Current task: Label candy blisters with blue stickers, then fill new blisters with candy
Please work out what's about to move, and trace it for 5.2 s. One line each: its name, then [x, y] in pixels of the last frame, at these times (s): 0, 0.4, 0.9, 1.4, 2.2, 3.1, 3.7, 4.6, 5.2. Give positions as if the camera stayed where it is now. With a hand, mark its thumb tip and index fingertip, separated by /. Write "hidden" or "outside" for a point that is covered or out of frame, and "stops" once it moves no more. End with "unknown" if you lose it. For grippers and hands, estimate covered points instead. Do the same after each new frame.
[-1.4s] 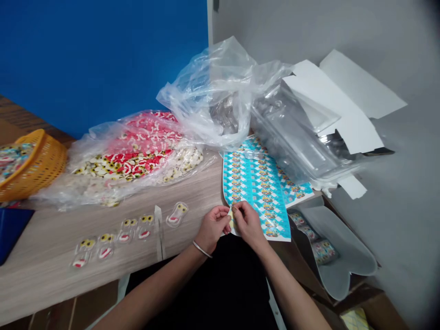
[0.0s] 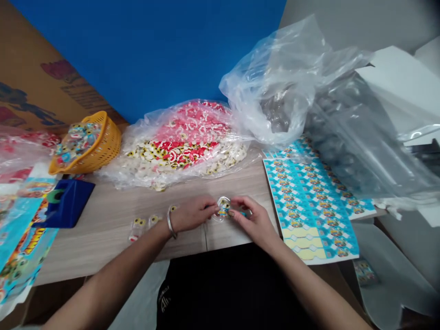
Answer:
clear candy blister: [222, 208] [222, 208] [221, 208] [221, 222] [208, 241] [230, 215] [235, 228] [69, 125] hidden
blue sticker label: [225, 212] [224, 200] [222, 203] [221, 219] [206, 241] [226, 217] [235, 228] [70, 125] hidden
left hand: [220, 210]/[216, 217] [220, 201]/[221, 193] [217, 204]/[215, 202] [218, 220]/[212, 213] [207, 240]/[205, 244] [232, 215]/[222, 217] [232, 225]/[230, 225] [96, 119]/[100, 122] [295, 234]/[284, 228]
right hand: [233, 211]/[232, 204] [228, 202]/[235, 203] [227, 208]/[231, 203] [228, 220]/[225, 213] [223, 236]/[224, 233] [244, 209]/[240, 212] [244, 224]/[241, 229] [304, 205]/[296, 203] [300, 213]/[296, 207]

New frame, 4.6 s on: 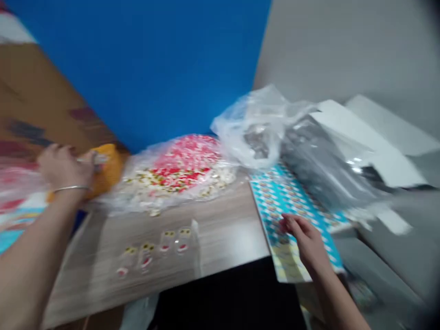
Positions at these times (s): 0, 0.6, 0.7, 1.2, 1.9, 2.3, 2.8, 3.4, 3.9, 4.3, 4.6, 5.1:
blue sticker sheet: [292, 225] [292, 225] [295, 222] [295, 223] [295, 229] [286, 227] [302, 239] stops
clear candy blister: [183, 240] [183, 240] [183, 240] [183, 240] [183, 240] [183, 240] [183, 240] [211, 251] [225, 244] [226, 245] [226, 245] [216, 265]
blue sticker label: hidden hidden hidden [278, 234] [278, 228] [309, 222] [220, 225] [174, 233] [227, 252] [226, 245] [226, 244] [213, 266]
left hand: [119, 156]/[120, 157] [286, 252]/[276, 247] [278, 245]/[269, 240] [273, 240]/[270, 238] [268, 238]/[269, 234] [278, 244]/[284, 242] [215, 239]/[217, 242] [165, 248]/[169, 253] [223, 251]/[218, 266] [221, 242]/[215, 253] [221, 241]/[217, 250] [212, 279]/[203, 300]
right hand: [288, 222]/[283, 221] [288, 231]/[285, 225] [282, 235]/[277, 230] [278, 235]/[273, 232] [282, 224]/[279, 230] [317, 222]/[314, 224] [227, 260]/[216, 250] [209, 260]/[201, 237] [235, 249]/[234, 246] [235, 242]/[235, 244] [235, 243]/[234, 239] [225, 261]/[217, 247]

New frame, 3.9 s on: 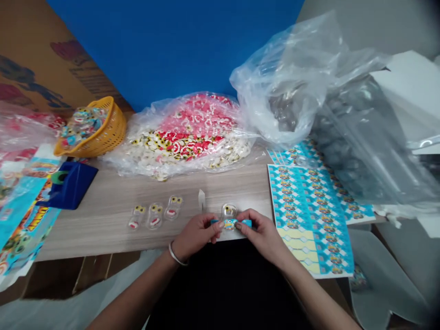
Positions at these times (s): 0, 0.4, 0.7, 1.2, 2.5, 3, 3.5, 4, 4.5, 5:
blue sticker sheet: [308, 218] [308, 218] [308, 218] [308, 218] [308, 218] [308, 218] [308, 218] [301, 218] [296, 211] [293, 213]
clear candy blister: [229, 216] [229, 217] [229, 217] [217, 233] [231, 210] [240, 213] [211, 205] hidden hidden hidden
blue sticker label: [230, 225] [230, 217] [229, 216] [214, 233] [227, 211] [240, 214] [211, 205] hidden hidden hidden
left hand: [226, 224]/[219, 235] [224, 213]/[217, 223] [225, 212]/[219, 220] [212, 245]/[202, 259] [237, 206]/[227, 203] [234, 215]/[229, 212] [206, 198]/[208, 197] unknown
right hand: [240, 223]/[238, 220] [238, 216]/[239, 217] [239, 216]/[238, 212] [226, 231]/[220, 217] [245, 208]/[239, 210] [246, 214]/[241, 217] [218, 211]/[214, 210] [297, 201]/[292, 197] [301, 206]/[302, 198] [272, 214]/[267, 209]

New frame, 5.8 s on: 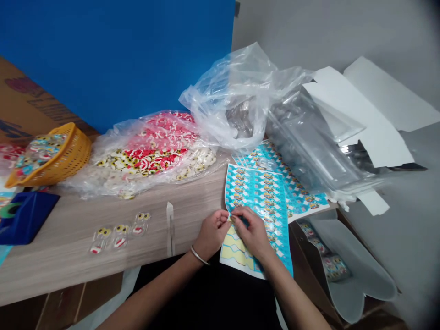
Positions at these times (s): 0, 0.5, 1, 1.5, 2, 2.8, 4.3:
clear candy blister: [140, 224] [140, 224] [140, 224] [140, 224] [151, 230] [184, 224] [174, 248]
blue sticker label: [237, 217] [238, 213] [276, 202] [142, 217] [76, 233] [186, 239] [173, 249]
left hand: [232, 223]/[231, 220] [232, 224]/[232, 219] [243, 228]/[250, 227] [134, 234]/[143, 231] [69, 249]/[81, 251] [179, 236]/[174, 252] [164, 263]/[159, 282]
right hand: [235, 217]/[232, 216] [241, 209]/[240, 217] [282, 201]/[280, 203] [147, 250]/[132, 240] [149, 243]/[143, 219] [193, 235]/[197, 237] [186, 244]/[182, 236]

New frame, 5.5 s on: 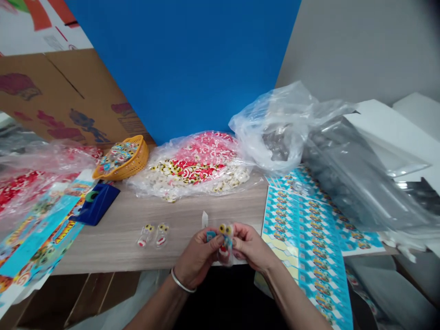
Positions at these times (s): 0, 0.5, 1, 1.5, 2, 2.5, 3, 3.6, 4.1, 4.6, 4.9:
blue sticker sheet: [305, 257] [305, 257] [305, 257] [305, 257] [305, 257] [299, 243] [294, 231] [300, 247] [299, 249] [292, 247] [290, 245]
clear candy blister: [225, 243] [227, 227] [227, 231] [181, 202] hidden hidden hidden hidden hidden hidden hidden
clear candy blister: [162, 235] [162, 235] [162, 235] [162, 235] [162, 235] [198, 227] stops
clear candy blister: [145, 236] [145, 236] [145, 236] [145, 236] [145, 236] [182, 221] stops
blue sticker label: [221, 240] [224, 228] [228, 233] [182, 203] hidden hidden hidden hidden hidden hidden hidden
left hand: [226, 239]/[224, 242] [226, 225]/[221, 225] [226, 228]/[225, 225] [180, 197]/[181, 199] [136, 197]/[137, 191] [198, 237]/[202, 218] [285, 256]/[300, 248] [273, 235]/[269, 232] [276, 238]/[272, 234] [273, 236]/[268, 232] [272, 234]/[268, 232]
right hand: [227, 242]/[231, 242] [233, 225]/[231, 227] [230, 231]/[227, 233] [213, 226]/[211, 222] [263, 217]/[262, 213] unknown

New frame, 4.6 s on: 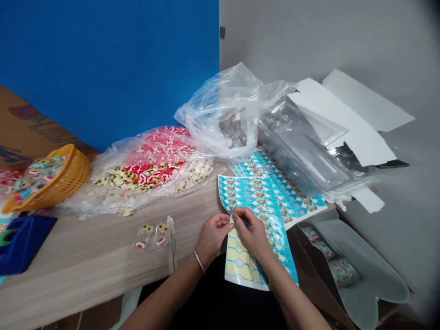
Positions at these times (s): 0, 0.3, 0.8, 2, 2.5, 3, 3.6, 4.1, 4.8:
clear candy blister: [162, 236] [162, 236] [162, 236] [164, 236] [179, 237] [185, 238] [185, 245] [163, 285] [178, 251]
blue sticker label: [236, 218] [234, 217] [236, 215] [116, 236] [187, 245] [185, 239] [183, 243] [158, 287] [175, 249]
left hand: [236, 225]/[232, 221] [233, 223]/[231, 221] [224, 228]/[228, 218] [111, 251]/[113, 256] [178, 248]/[177, 250] [180, 237]/[177, 235] [178, 248]/[168, 251] [161, 281]/[165, 281] [175, 249]/[179, 248]
right hand: [235, 217]/[232, 217] [232, 219]/[229, 221] [235, 210]/[235, 216] [170, 250]/[163, 222] [201, 230]/[197, 221] [194, 236]/[195, 234] [194, 242]/[190, 234] [172, 274]/[168, 262] [181, 255]/[189, 251]

